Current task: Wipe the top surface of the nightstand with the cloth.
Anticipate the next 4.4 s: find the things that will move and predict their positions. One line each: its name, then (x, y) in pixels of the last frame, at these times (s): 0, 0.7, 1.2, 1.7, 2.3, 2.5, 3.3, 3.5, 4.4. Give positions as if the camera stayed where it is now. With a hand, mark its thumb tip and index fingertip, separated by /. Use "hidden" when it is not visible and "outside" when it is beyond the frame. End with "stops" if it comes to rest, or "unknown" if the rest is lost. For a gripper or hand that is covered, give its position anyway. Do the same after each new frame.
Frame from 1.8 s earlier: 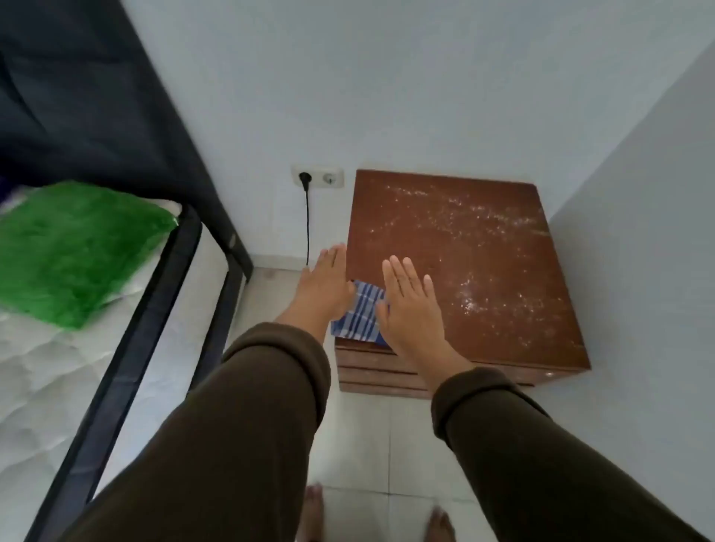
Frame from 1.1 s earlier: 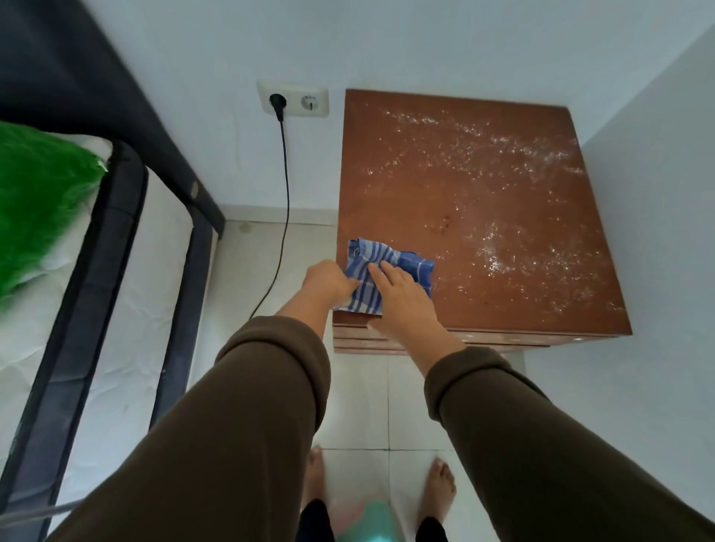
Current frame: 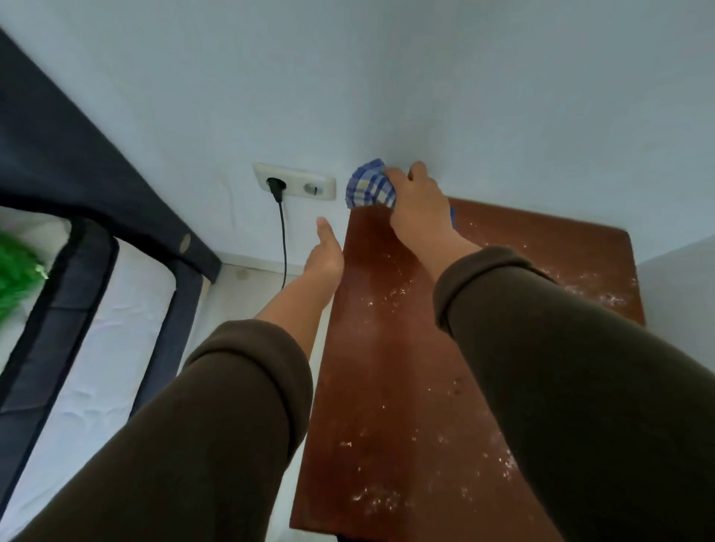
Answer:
blue and white checkered cloth: (383, 189) (370, 195) (358, 279) (341, 409) (408, 267) (423, 214) (419, 264) (417, 327) (478, 225)
left hand: (322, 215)/(331, 246) (309, 210)/(346, 240) (290, 260)/(335, 287) (291, 333)/(332, 367) (362, 293)/(358, 286) (375, 281)/(369, 252) (356, 292)/(372, 257) (357, 326)/(373, 288) (412, 286)/(417, 244)
right hand: (403, 201)/(392, 170) (379, 197)/(368, 181) (368, 278)/(354, 258) (355, 400)/(342, 368) (420, 260)/(411, 236) (440, 207)/(426, 190) (431, 261)/(413, 240) (429, 320)/(411, 293) (485, 218)/(468, 205)

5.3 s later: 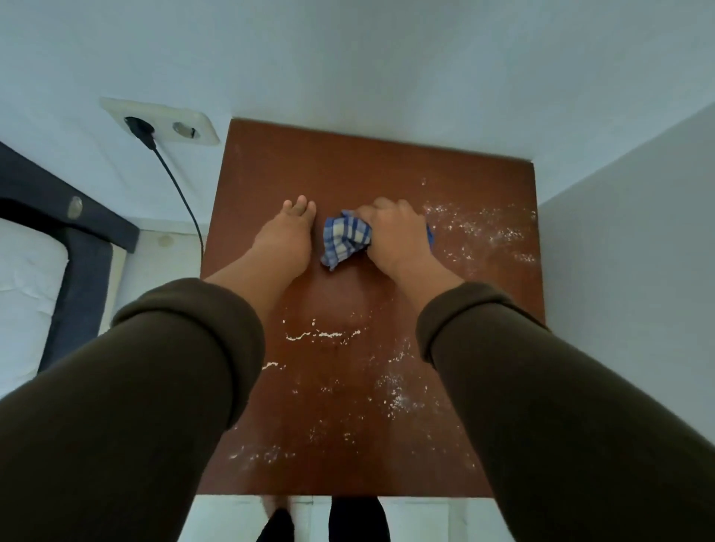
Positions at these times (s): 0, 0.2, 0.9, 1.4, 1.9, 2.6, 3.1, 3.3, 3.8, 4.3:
blue and white checkered cloth: (360, 236) (356, 295) (417, 180) (410, 158) (414, 237) (454, 261) (458, 161) (454, 164) (460, 261) (466, 331)
left hand: (298, 238)/(309, 194) (303, 271)/(323, 233) (350, 241)/(362, 201) (352, 231)/(365, 186) (348, 253)/(367, 201) (386, 279)/(395, 231) (407, 265)/(416, 197) (406, 264)/(415, 198) (407, 254)/(417, 205) (403, 288)/(413, 234)
right hand: (374, 231)/(357, 210) (373, 288)/(351, 264) (434, 173)/(414, 155) (426, 148)/(412, 134) (429, 229)/(412, 211) (471, 252)/(452, 235) (479, 152)/(464, 140) (474, 159)/(462, 148) (478, 256)/(461, 235) (487, 321)/(464, 298)

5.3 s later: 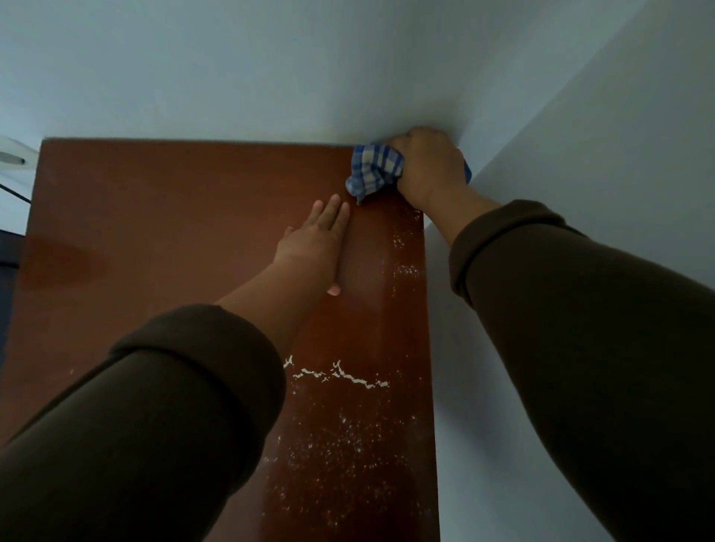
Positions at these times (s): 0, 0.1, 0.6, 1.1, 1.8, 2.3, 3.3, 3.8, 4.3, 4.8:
blue and white checkered cloth: (387, 169) (387, 185) (387, 327) (344, 343) (67, 361) (44, 358) outside (18, 519) (83, 362) (89, 442)
left hand: (328, 293)/(342, 200) (327, 291)/(340, 199) (324, 287)/(333, 241) (230, 334)/(259, 290) outside outside outside (29, 485)/(25, 408) (50, 443)/(53, 361) (56, 462)/(59, 363)
right hand: (405, 165)/(391, 147) (403, 179)/(387, 160) (400, 315)/(381, 287) (353, 343)/(347, 322) (83, 358)/(49, 326) (51, 351)/(34, 320) outside (24, 521)/(19, 488) (91, 368)/(89, 342) (98, 437)/(96, 417)

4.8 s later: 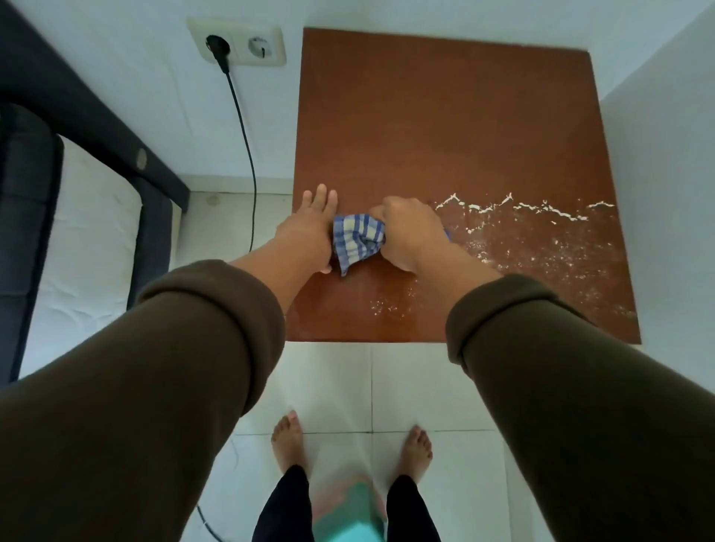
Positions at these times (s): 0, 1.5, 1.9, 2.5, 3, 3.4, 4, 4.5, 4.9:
blue and white checkered cloth: (370, 239) (428, 180) (426, 204) (449, 374) (504, 264) (492, 188) (479, 228) (501, 350) (558, 301)
left hand: (324, 269)/(330, 189) (396, 272)/(393, 194) (396, 270)/(394, 196) (397, 275)/(389, 216) (446, 270)/(437, 205) (443, 274)/(444, 192) (442, 274)/(442, 193) (436, 262)/(440, 212) (488, 269)/(477, 200)
right hand: (387, 229)/(372, 223) (448, 173)/(430, 159) (444, 198)/(427, 189) (454, 359)/(438, 344) (516, 250)/(498, 233) (507, 176)/(492, 157) (496, 213)/(481, 206) (505, 337)/(503, 334) (584, 296)/(559, 296)

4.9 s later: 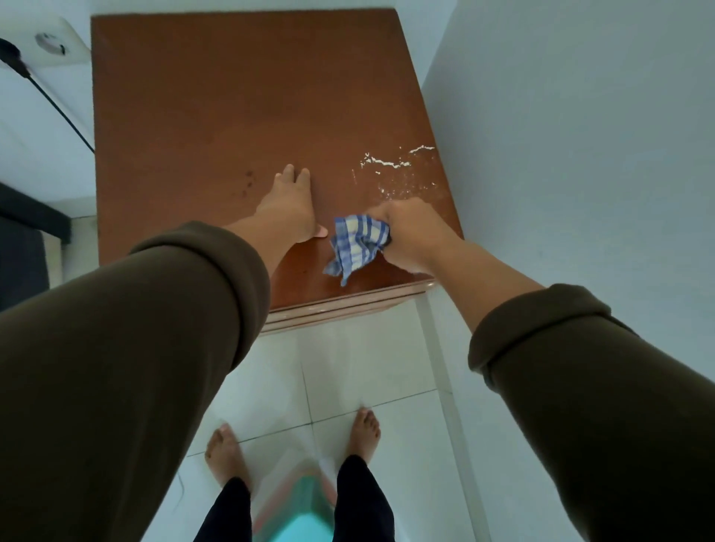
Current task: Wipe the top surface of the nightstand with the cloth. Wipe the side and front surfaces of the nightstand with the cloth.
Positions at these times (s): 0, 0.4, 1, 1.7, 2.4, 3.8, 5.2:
blue and white checkered cloth: (368, 242) (353, 139) (359, 209) (428, 256) (398, 141) (490, 273) (447, 295)
left hand: (323, 229)/(299, 163) (323, 229)/(304, 158) (323, 228)/(305, 158) (353, 228)/(333, 167) (368, 226)/(351, 157) (369, 244)/(378, 202) (344, 272)/(343, 247)
right hand: (386, 232)/(370, 238) (367, 129)/(351, 118) (369, 193)/(361, 191) (442, 250)/(427, 244) (410, 136)/(384, 112) (500, 285)/(496, 264) (452, 293)/(483, 279)

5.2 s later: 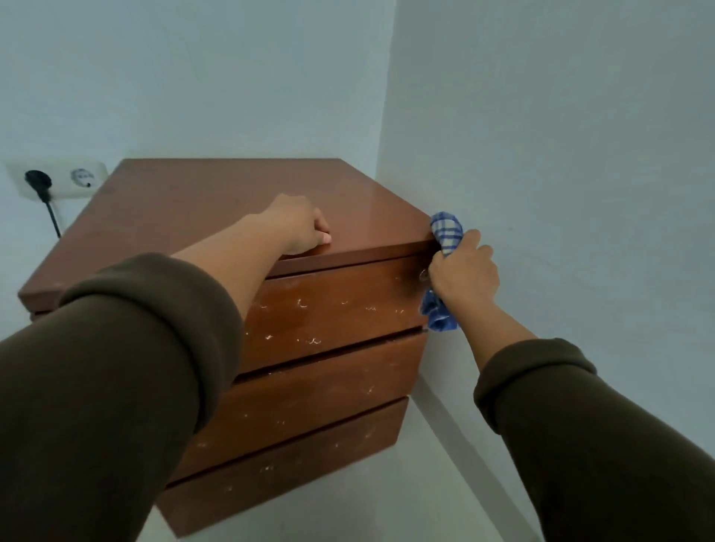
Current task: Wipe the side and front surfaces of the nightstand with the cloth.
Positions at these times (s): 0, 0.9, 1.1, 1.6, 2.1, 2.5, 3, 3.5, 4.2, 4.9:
blue and white checkered cloth: (445, 268) (274, 271) (190, 284) (107, 298) (150, 283) (148, 284) (147, 286) (87, 309) (269, 292) (429, 262)
wooden drawer with keyhole: (274, 318) (274, 318) (274, 318) (274, 318) (274, 318) (286, 321) (290, 331) stops
left hand: (331, 232)/(327, 225) (88, 270)/(114, 261) (29, 281)/(55, 269) (31, 304)/(38, 309) (24, 279)/(46, 314) (23, 279)/(41, 316) (27, 279)/(46, 328) outside/(29, 329) (189, 267)/(170, 334) (352, 263)/(331, 279)
right hand: (447, 252)/(470, 237) (261, 278)/(260, 252) (172, 297)/(172, 270) (84, 302)/(72, 272) (115, 265)/(116, 247) (122, 262)/(112, 245) (114, 265)/(112, 245) (52, 295)/(39, 279) (267, 283)/(245, 272) (435, 256)/(418, 247)

